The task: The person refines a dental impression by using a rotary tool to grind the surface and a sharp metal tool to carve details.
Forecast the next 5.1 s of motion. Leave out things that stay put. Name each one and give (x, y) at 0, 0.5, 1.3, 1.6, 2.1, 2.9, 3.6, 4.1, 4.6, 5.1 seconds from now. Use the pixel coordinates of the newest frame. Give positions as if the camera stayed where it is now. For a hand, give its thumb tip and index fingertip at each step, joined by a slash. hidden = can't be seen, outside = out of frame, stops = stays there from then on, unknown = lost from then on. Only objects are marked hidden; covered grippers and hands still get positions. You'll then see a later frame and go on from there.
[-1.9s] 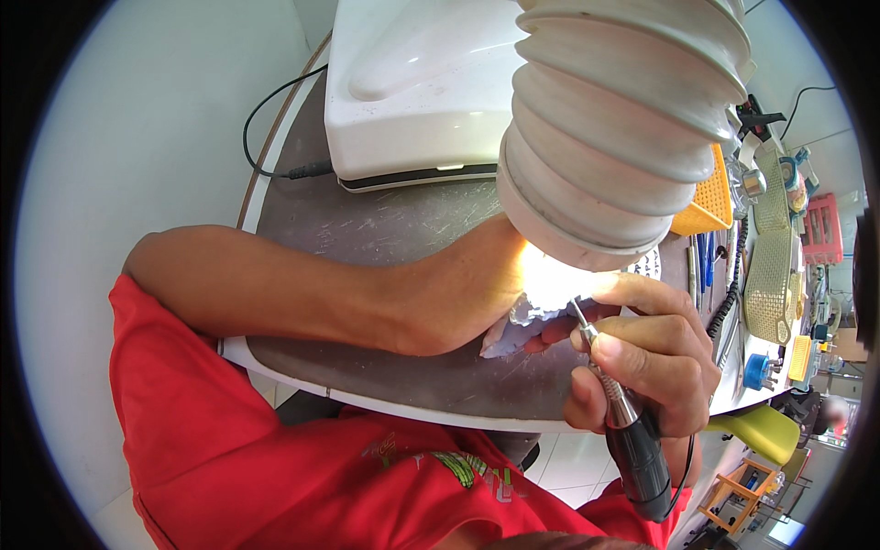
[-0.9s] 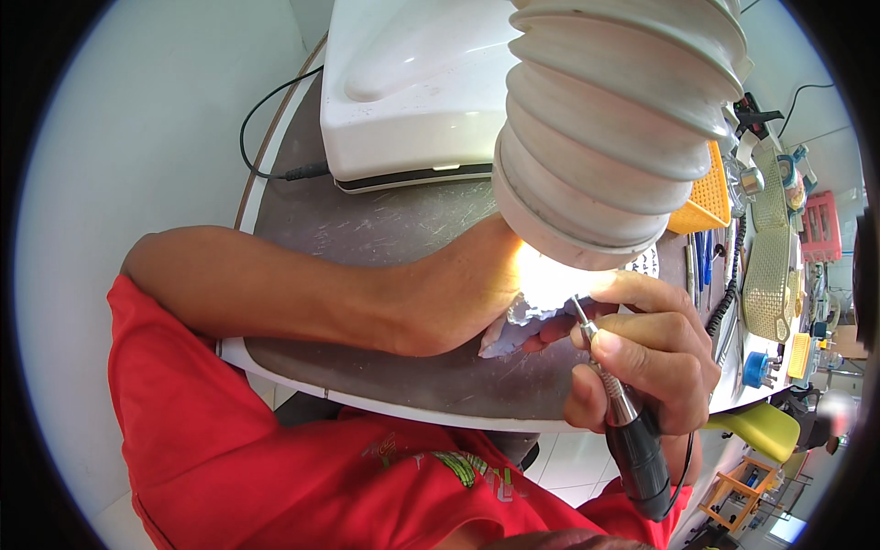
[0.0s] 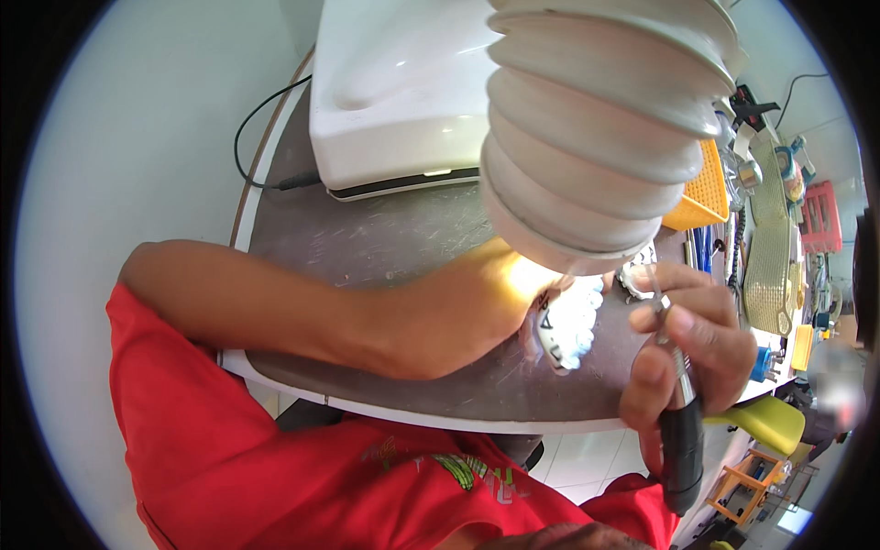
blue dental arch cast: (569, 320) (600, 371) (589, 342) (576, 309) (512, 283) (505, 306) (507, 309) (516, 313) stops
black and silver rotary tool: (681, 410) (696, 434) (659, 451) (650, 444) (634, 476) (574, 454) (569, 455) (577, 457) (568, 458) (570, 458)
left hand: (588, 276)/(597, 277) (560, 404)/(594, 363) (554, 386)/(602, 329) (573, 390)/(589, 215) (507, 351)/(559, 209) (486, 354)/(560, 233) (495, 354)/(569, 236) (494, 349)/(583, 241) (491, 337)/(581, 239) (488, 346)/(582, 244)
right hand: (620, 351)/(675, 315) (658, 371)/(673, 331) (628, 390)/(663, 372) (613, 383)/(657, 360) (603, 408)/(631, 375) (532, 390)/(570, 382) (529, 389)/(565, 384) (532, 392)/(569, 385) (520, 392)/(558, 385) (518, 392)/(560, 385)

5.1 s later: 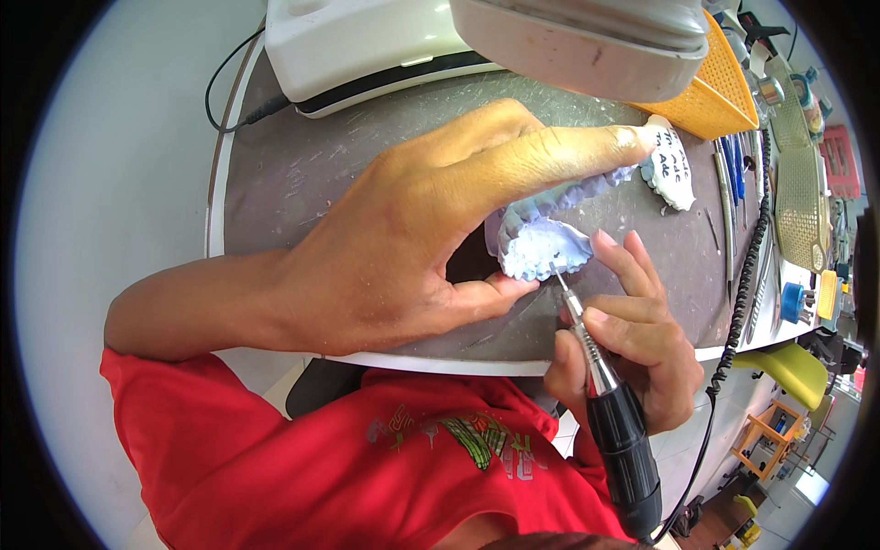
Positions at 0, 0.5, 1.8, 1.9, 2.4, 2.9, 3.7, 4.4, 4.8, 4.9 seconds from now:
blue dental arch cast: (532, 231) (533, 231) (534, 232) (533, 232) (533, 231) (526, 198) (545, 208) (542, 196) stops
left hand: (503, 274)/(601, 138) (502, 275)/(602, 138) (500, 275)/(602, 139) (501, 275)/(601, 139) (503, 276)/(608, 138) (508, 256)/(573, 107) (520, 267)/(592, 126) (519, 264)/(589, 119) stops

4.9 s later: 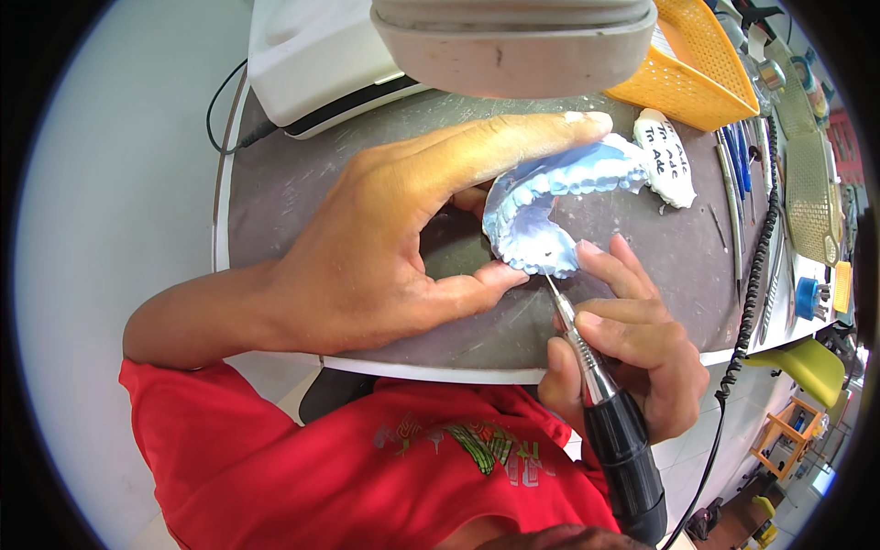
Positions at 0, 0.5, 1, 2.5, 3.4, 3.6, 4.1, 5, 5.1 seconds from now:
blue dental arch cast: (528, 203) (529, 207) hidden (526, 204) (537, 195) (531, 194) (534, 206) (590, 192) (591, 196)
black and silver rotary tool: (610, 410) (609, 410) (612, 412) (609, 410) (665, 415) (666, 416) (666, 420) (651, 437) (654, 438)
right hand: (538, 338)/(590, 316) (539, 336)/(589, 316) (538, 337)/(589, 315) (540, 334)/(587, 315) (602, 353)/(672, 317) (607, 358)/(677, 320) (614, 373)/(676, 328) (602, 382)/(655, 337) (601, 383)/(655, 337)

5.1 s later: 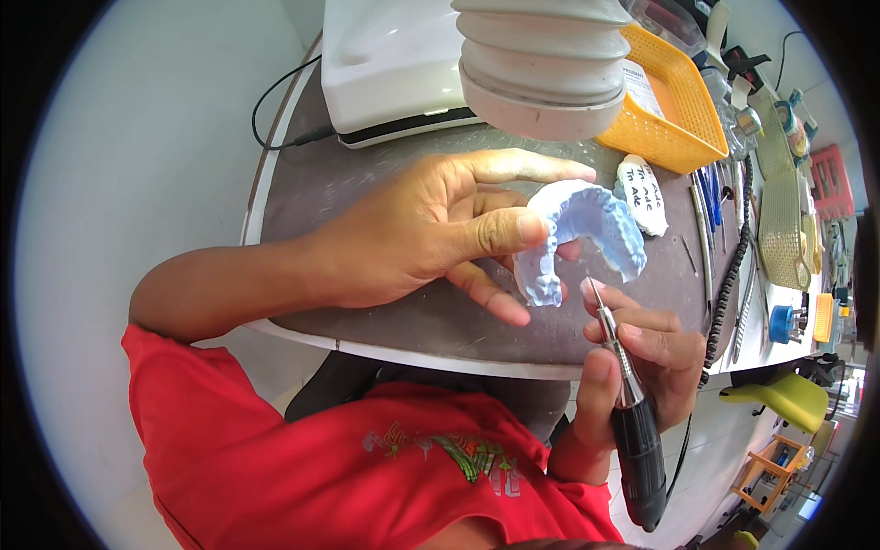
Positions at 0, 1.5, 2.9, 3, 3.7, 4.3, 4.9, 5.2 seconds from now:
blue dental arch cast: (577, 217) (572, 243) (573, 243) (573, 243) (571, 243) (574, 230) (536, 218) (547, 243)
black and silver rotary tool: (633, 410) (612, 405) (613, 404) (613, 404) (612, 404) (633, 409) (622, 387) (637, 389)
left hand: (555, 236)/(571, 174) (547, 297)/(582, 196) (543, 297)/(580, 194) (543, 297)/(580, 194) (544, 297)/(583, 196) (547, 282)/(572, 184) (552, 294)/(563, 164) (551, 308)/(554, 186)
right hand: (585, 360)/(629, 329) (547, 335)/(594, 317) unknown

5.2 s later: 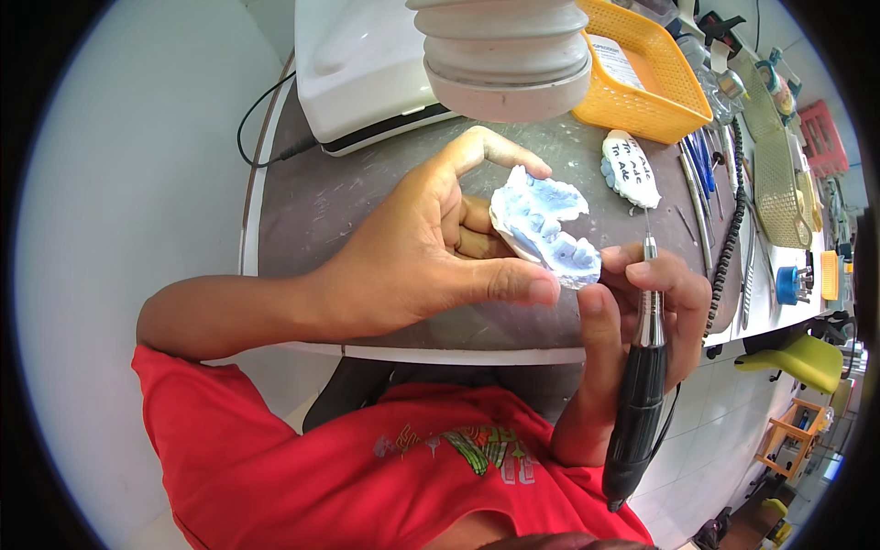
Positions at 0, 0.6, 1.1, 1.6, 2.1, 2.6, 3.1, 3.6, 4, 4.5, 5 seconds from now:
blue dental arch cast: (539, 227) (542, 236) (521, 218) (517, 214) (508, 222) (524, 243) (501, 224) (514, 245) (515, 247) (533, 246) (523, 248)
black and silver rotary tool: (645, 364) (652, 362) (659, 361) (659, 354) (648, 340) (643, 338) (793, 326) (729, 187) (728, 195) stops
silver metal carving knife: (697, 209) (697, 209) (697, 209) (697, 209) (697, 209) (697, 209) (697, 209) (697, 209) (699, 203) (736, 359) (601, 364)
left hand: (549, 292)/(540, 171) (540, 292)/(530, 189) (538, 272)/(522, 170) (529, 269)/(512, 153) (519, 310)/(518, 138) (506, 296)/(542, 168) (491, 264)/(501, 160) (500, 282)/(534, 220) (518, 285)/(564, 195) (521, 280)/(546, 212) (526, 284)/(541, 210)
right hand: (568, 288)/(638, 261) (572, 292)/(641, 262) (582, 274)/(632, 243) (588, 268)/(632, 241) (581, 269)/(618, 244) (581, 272)/(619, 243) (772, 292)/(742, 286) (720, 216)/(740, 206) (713, 232)/(713, 209) (740, 327)/(747, 297) (551, 298)/(590, 297)

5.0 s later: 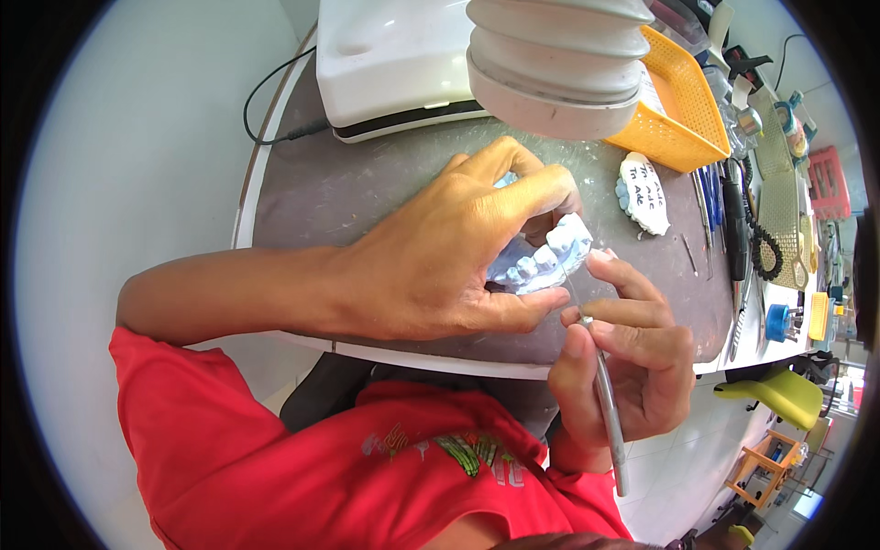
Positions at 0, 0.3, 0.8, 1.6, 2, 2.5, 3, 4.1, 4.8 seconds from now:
silver metal carving knife: (605, 392) (599, 384) (597, 382) (607, 376) (607, 380) (609, 378) (600, 377) stops
left hand: (530, 297)/(554, 224) (533, 296)/(566, 231) (528, 295)/(565, 237) (529, 314)/(577, 242) (532, 318)/(569, 241) (537, 319)/(572, 238) (525, 313)/(568, 239) (519, 315)/(566, 245) (524, 312)/(559, 249)
right hand: (556, 316)/(597, 321) (569, 320)/(591, 323) (569, 317)/(585, 319) (574, 319)/(581, 320) (572, 320)/(586, 322) (552, 318)/(595, 329) (561, 316)/(584, 328) stops

